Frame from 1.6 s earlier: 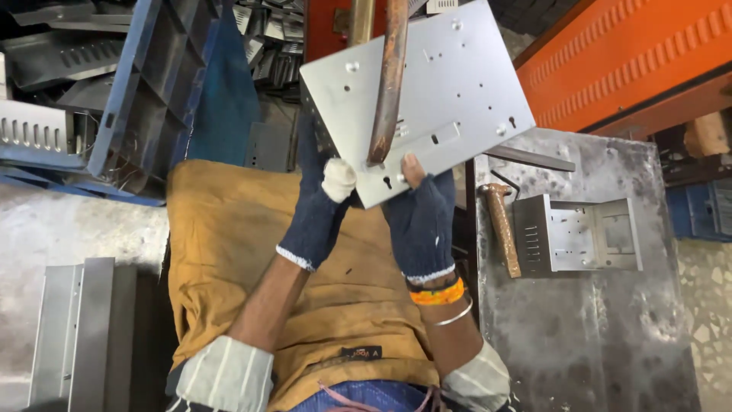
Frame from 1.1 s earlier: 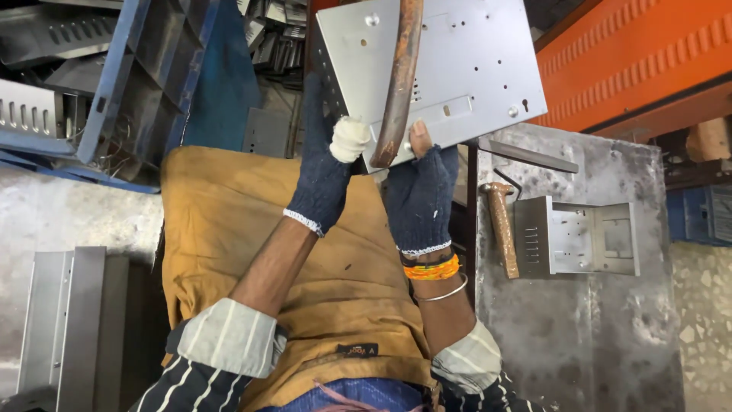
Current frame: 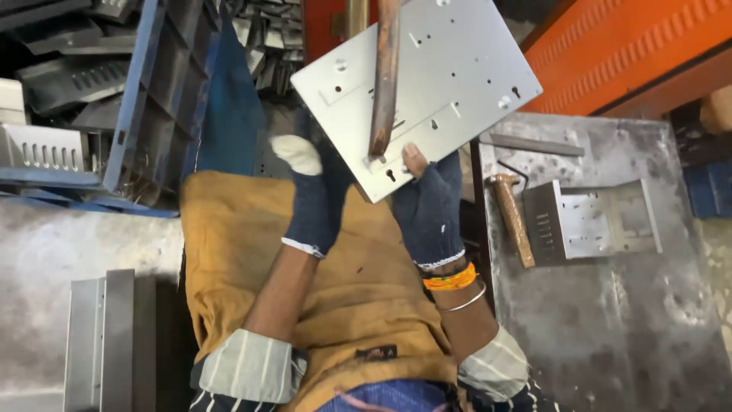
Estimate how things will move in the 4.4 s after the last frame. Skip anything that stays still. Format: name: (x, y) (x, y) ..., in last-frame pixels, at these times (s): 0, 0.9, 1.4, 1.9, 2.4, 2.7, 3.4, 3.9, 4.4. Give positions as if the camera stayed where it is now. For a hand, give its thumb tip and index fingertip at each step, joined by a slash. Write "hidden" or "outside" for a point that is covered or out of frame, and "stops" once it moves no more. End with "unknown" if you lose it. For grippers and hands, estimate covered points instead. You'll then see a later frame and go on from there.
perforated sheet-metal chassis: (414, 92) (420, 101) (429, 91) (416, 85) (397, 71) (391, 64) (355, 81) (333, 69) (385, 179)
left hand: (332, 135)/(325, 107) (341, 162)/(350, 142) (334, 162)/(348, 145) (347, 171)/(352, 147) (378, 184)/(356, 142) (376, 182)/(330, 124) (316, 176)/(296, 132) (288, 170)/(270, 136) (368, 218)/(370, 210)
right hand: (413, 148)/(419, 122) (451, 125)/(446, 102) (450, 125)/(460, 90) (456, 109)/(447, 74) (443, 83)/(432, 67) (436, 82)/(424, 67) (404, 102)/(406, 67) (380, 95)/(382, 79) (429, 173)/(404, 170)

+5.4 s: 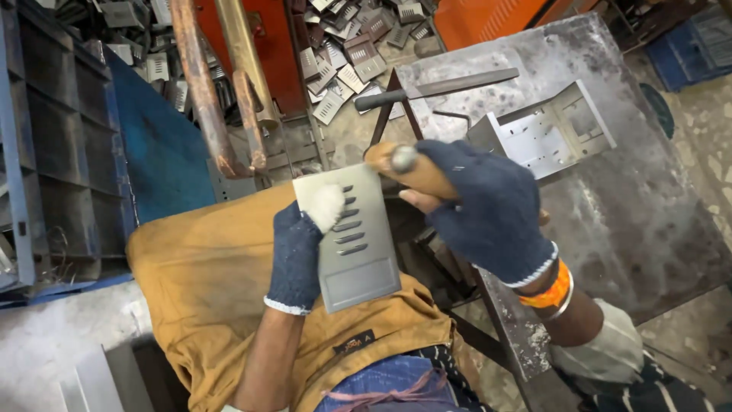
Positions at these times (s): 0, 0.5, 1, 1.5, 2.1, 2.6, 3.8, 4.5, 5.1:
perforated sheet-metal chassis: (347, 238) (345, 230) (346, 225) (337, 220) (310, 167) (312, 133) (316, 132) (308, 148) (281, 232)
hammer with copper-colored handle: (429, 183) (418, 208) (438, 193) (468, 157) (451, 165) stops
left hand: (330, 199)/(340, 192) (329, 194)/(338, 184) (325, 182)/(342, 185) (312, 174)/(329, 174) (227, 209)/(200, 162) (268, 209)/(205, 128) (264, 199)/(219, 123) (232, 190)/(213, 141) (210, 257)/(222, 259)
right hand: (403, 197)/(418, 145) (410, 189)/(401, 193) (427, 174)/(425, 160) (417, 149)/(423, 126) (271, 138)/(306, 157) (263, 121)/(298, 139) (272, 134)/(293, 141) (267, 165)/(294, 171) (352, 189)/(338, 191)

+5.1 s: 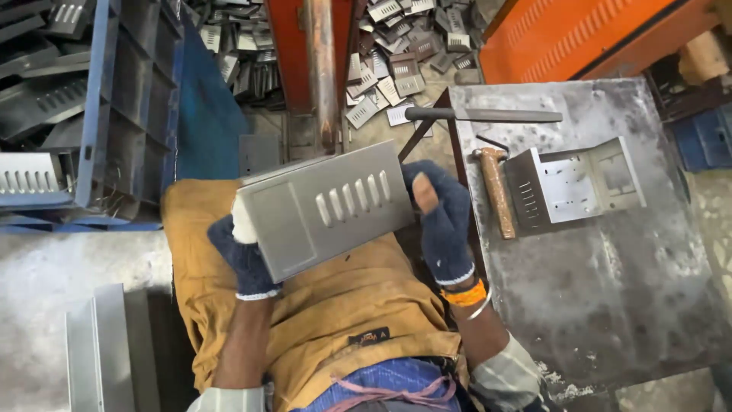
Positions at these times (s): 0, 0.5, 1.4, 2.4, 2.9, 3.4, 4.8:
perforated sheet-metal chassis: (326, 208) (253, 166) (246, 117) (268, 100) (258, 103) (300, 234) (581, 160)
left hand: (247, 219)/(254, 224) (313, 169)/(288, 163) (312, 115)/(284, 119) (321, 106)/(296, 101) (311, 118)/(290, 117) (387, 235)/(366, 234) (231, 235)/(212, 217)
right hand: (414, 181)/(398, 180) (381, 182)/(380, 146) (334, 170)/(346, 103) (345, 128)/(352, 76) (342, 145)/(351, 87) (428, 209)/(405, 167) (275, 245)/(250, 240)

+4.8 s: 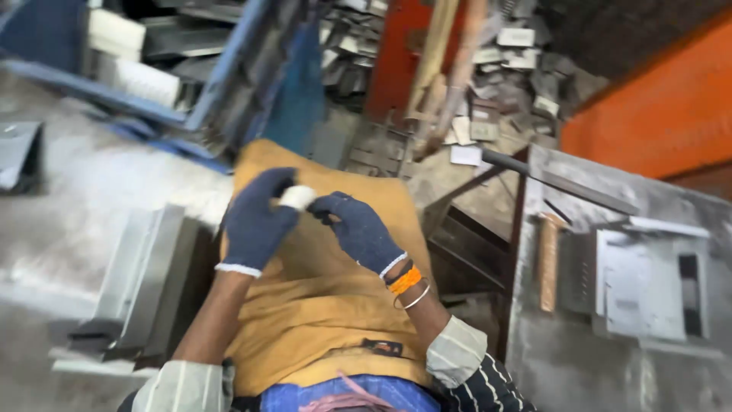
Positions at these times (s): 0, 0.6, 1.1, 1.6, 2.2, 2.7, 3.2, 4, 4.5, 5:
perforated sheet-metal chassis: (137, 292) (116, 247) (340, 146) (338, 158) (341, 163) (348, 157) (353, 146) (577, 143) (482, 150) (482, 149)
small louvered metal panel: hidden outside outside outside outside (247, 9) (188, 19) (326, 166) (384, 182) (393, 170)
left hand: (302, 197)/(291, 175) (175, 266)/(164, 225) (236, 89)/(230, 58) (245, 20)/(245, 15) (252, 27)/(250, 24) (233, 47)/(232, 43) (191, 35)/(170, 20) (310, 166)/(365, 168) (360, 161)/(383, 183) (370, 140)/(399, 155)
right hand: (332, 221)/(313, 208) (203, 252)/(163, 198) (357, 209)/(384, 196) (360, 213)/(387, 205) (363, 219)/(387, 202) (366, 208)/(395, 198) (365, 203)/(396, 207) (582, 184)/(578, 158) (459, 200)/(478, 175) (454, 202)/(478, 178)

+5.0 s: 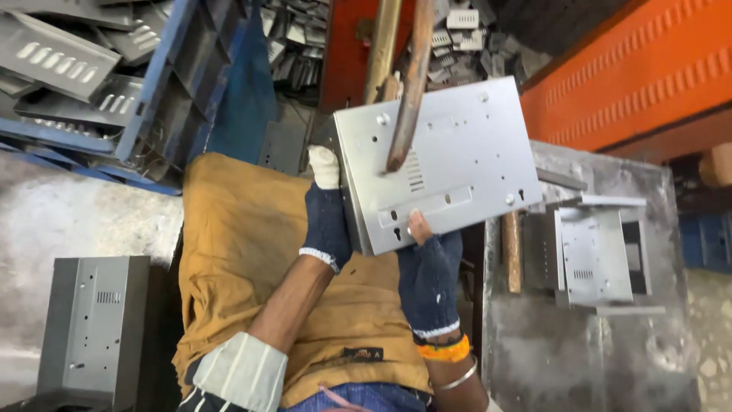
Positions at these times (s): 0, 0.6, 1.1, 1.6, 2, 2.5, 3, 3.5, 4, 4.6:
perforated sheet-metal chassis: (437, 164) (438, 143) (441, 100) (438, 93) (443, 92) (445, 124) (458, 114) (462, 105) (449, 93) (442, 88)
small louvered metal panel: (349, 189) (347, 169) (352, 113) (345, 105) (347, 108) (384, 198) (413, 196) (418, 192) (418, 182) hidden
left hand: (320, 159)/(353, 169) (371, 192)/(340, 142) (372, 143)/(337, 108) (367, 136)/(333, 103) (366, 140)/(336, 106) (322, 153)/(331, 126) (359, 154)/(369, 142) (358, 157)/(378, 140) (402, 193)/(384, 133) (398, 197)/(376, 146)
right hand: (415, 219)/(435, 188) (425, 198)/(439, 169) (428, 151)/(434, 131) (425, 142)/(427, 123) (426, 152)/(427, 134) (469, 179)/(466, 142) (477, 150)/(482, 123) (473, 148)/(490, 112) (488, 120)/(483, 94) (481, 114)/(470, 90)

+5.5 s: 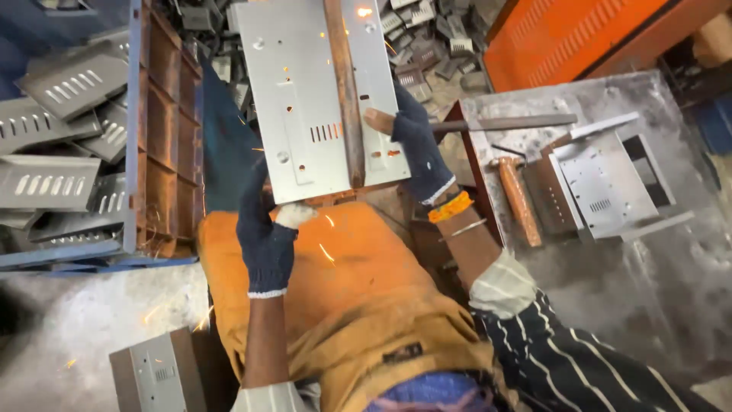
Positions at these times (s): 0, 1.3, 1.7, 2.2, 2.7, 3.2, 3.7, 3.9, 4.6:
perforated sheet-metal chassis: (323, 97) (379, 170) (399, 149) (410, 149) (409, 152) (412, 142) (320, 252) (327, 252) (327, 248)
small louvered metal panel: hidden (317, 193) (315, 167) (318, 161) (318, 163) (326, 162) (309, 259) (327, 255) (348, 256)
left hand: (302, 203)/(265, 164) (334, 195)/(297, 138) (347, 211)/(300, 122) (338, 205)/(306, 116) (333, 199)/(313, 128) (342, 153)/(323, 110) (244, 282)/(263, 251) (253, 269)/(264, 270) (268, 257)/(264, 276)
right hand: (372, 116)/(368, 79) (354, 141)/(377, 160) (359, 136)/(391, 162) (361, 147)/(386, 164) (356, 146)/(384, 169) (362, 149)/(384, 162) (376, 212)/(389, 243) (415, 214)/(406, 224) (433, 230)/(425, 215)

